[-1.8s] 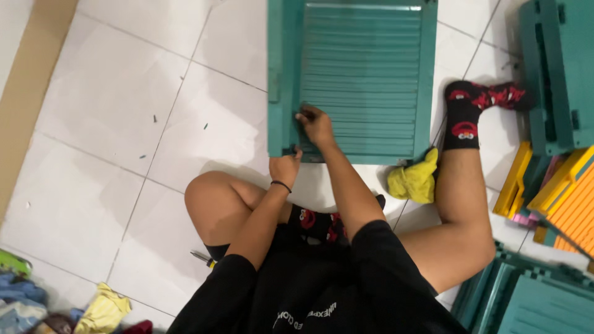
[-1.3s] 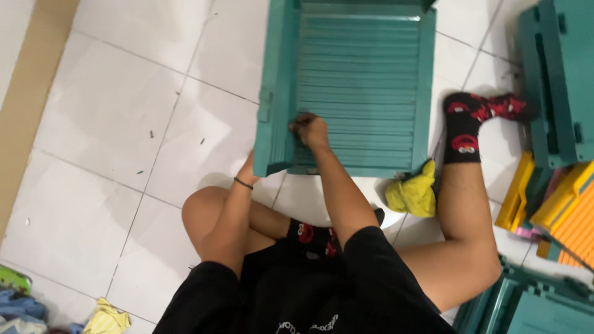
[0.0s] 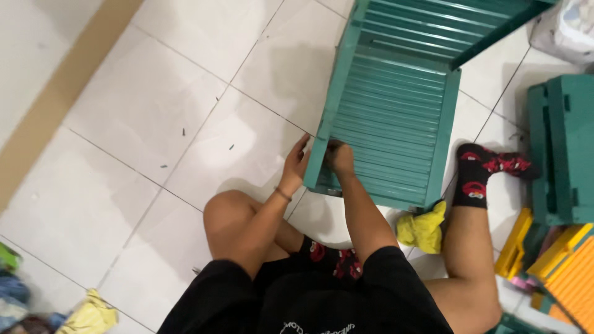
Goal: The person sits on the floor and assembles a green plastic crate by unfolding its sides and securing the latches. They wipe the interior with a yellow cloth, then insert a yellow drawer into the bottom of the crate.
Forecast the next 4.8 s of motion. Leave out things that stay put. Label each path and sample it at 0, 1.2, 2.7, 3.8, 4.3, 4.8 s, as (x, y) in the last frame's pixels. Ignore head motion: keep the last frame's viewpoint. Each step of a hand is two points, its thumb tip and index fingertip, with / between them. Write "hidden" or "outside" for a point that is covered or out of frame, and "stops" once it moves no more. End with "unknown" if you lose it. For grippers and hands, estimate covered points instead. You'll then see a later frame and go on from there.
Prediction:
partly assembled green plastic crate: (385, 107) (360, 121) (366, 122) (357, 111) (363, 107) (369, 101)
left hand: (311, 148)/(310, 134) (336, 152)/(322, 155) (370, 124)/(361, 91) (277, 27)/(269, 34) unknown
right hand: (326, 147)/(326, 145) (305, 164)/(313, 161) (344, 210)/(350, 198) (356, 197)/(363, 185) (401, 165)/(429, 149) (442, 83)/(447, 94)

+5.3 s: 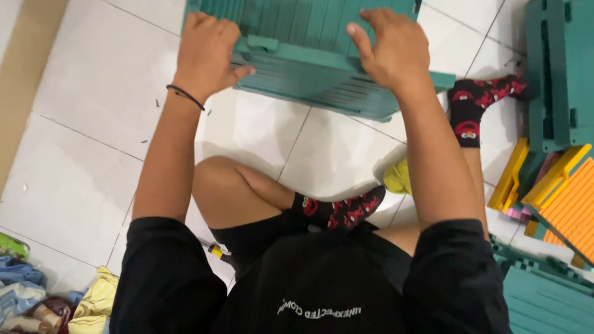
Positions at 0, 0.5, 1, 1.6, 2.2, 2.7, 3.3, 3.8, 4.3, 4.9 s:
partly assembled green plastic crate: (311, 46) (305, 35) (296, 12) (323, 24) (312, 28) (313, 26) (319, 27) outside (312, 7) (315, 39)
yellow and grey cloth: (397, 177) (397, 177) (397, 177) (397, 177) (403, 153) (396, 160) (396, 160) (396, 160) (417, 206) (388, 130)
left hand: (248, 70)/(236, 39) (228, 49)/outside (223, 49)/(188, 1) (224, 53)/(197, 10) (235, 64)/(207, 24) (151, 41)/(171, 25) (191, 36)/(208, 23) (210, 43)/(201, 29) (252, 21)/outside (291, 94)/(292, 81)
right hand: (354, 21)/(365, 12) (291, 21)/(298, 7) (250, 45)/(263, 23) (269, 37)/(273, 6) (411, 149)/(427, 141) (453, 76)/(436, 60) (437, 64)/(405, 53) (411, 84)/(400, 74) (405, 173)/(415, 168) (339, 109)/(354, 89)

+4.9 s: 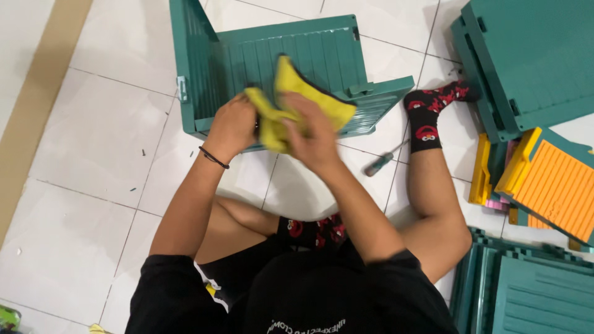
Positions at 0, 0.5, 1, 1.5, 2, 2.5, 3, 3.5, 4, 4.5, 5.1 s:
partly assembled green plastic crate: (269, 79) (270, 76) (267, 73) (264, 76) (275, 79) (276, 85) (271, 70) (270, 64) (276, 67) (271, 69) (281, 65)
yellow and grey cloth: (299, 107) (330, 84) (299, 82) (303, 92) (254, 102) (229, 111) (259, 124) (281, 59) (249, 103) (284, 60) (324, 80)
left hand: (259, 123)/(257, 112) (269, 119)/(257, 111) (269, 122)/(259, 113) (267, 122)/(255, 113) (231, 132)/(185, 78) (226, 131)/(203, 80) (257, 129)/(242, 99) (255, 123)/(232, 99) (239, 125)/(231, 118) (254, 128)/(228, 117) (252, 123)/(223, 115)
right hand: (293, 124)/(299, 105) (310, 118)/(301, 96) (305, 117)/(298, 96) (320, 117)/(311, 97) (259, 122)/(254, 100) (230, 137)/(217, 117) (304, 118)/(300, 100) (328, 88)/(320, 72) (255, 105)/(248, 97) (367, 71)/(377, 53) (302, 114)/(292, 97)

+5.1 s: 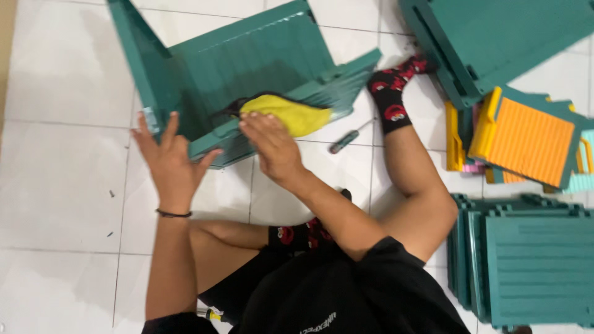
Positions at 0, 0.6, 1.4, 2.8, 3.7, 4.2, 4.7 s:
partly assembled green plastic crate: (237, 88) (265, 79) (272, 83) (259, 87) (253, 86) (260, 83) (268, 96)
yellow and grey cloth: (283, 114) (403, 59) (278, 151) (303, 126) (308, 131) (361, 107) (340, 153)
left hand: (220, 155)/(186, 155) (307, 116)/(292, 83) (277, 111)/(257, 126) (268, 100)/(251, 120) (270, 99)/(252, 121) (271, 100)/(251, 124) (212, 143)/(195, 128)
right hand: (270, 136)/(256, 122) (376, 71)/(373, 54) (238, 160)/(246, 141) (283, 124)/(277, 115) (275, 138)/(276, 139) (377, 96)/(376, 84) (340, 165)/(340, 152)

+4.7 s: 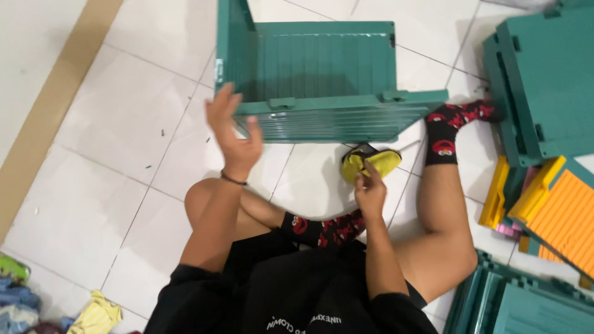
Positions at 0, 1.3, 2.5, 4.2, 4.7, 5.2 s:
partly assembled green plastic crate: (316, 83) (300, 63) (304, 74) (344, 105) hidden hidden
yellow and grey cloth: (368, 162) (342, 130) (427, 183) (370, 170) stops
green ribbed plastic panel: (548, 311) (548, 311) (548, 311) outside outside outside
left hand: (251, 113)/(239, 95) (216, 75)/(214, 59) (235, 93)/(245, 65) (283, 138)/(284, 132) unknown
right hand: (365, 174)/(369, 162) (281, 85)/(284, 62) (419, 189)/(433, 182) outside outside outside

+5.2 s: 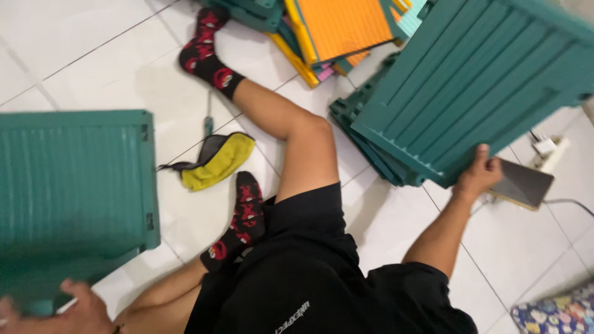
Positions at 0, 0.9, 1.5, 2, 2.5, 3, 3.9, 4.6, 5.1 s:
green ribbed plastic panel: (473, 79) (69, 213) (39, 255) (37, 266) (64, 246) (32, 283) (43, 254) (56, 233) (61, 229)
right hand: (482, 145)/(478, 157) (85, 164)/(65, 150) (70, 178)/(47, 164) (70, 187)/(49, 174) (71, 194)/(52, 179) (68, 203)/(46, 188) (46, 135)/(41, 129) (58, 117)/(60, 122) (51, 111)/(73, 117)

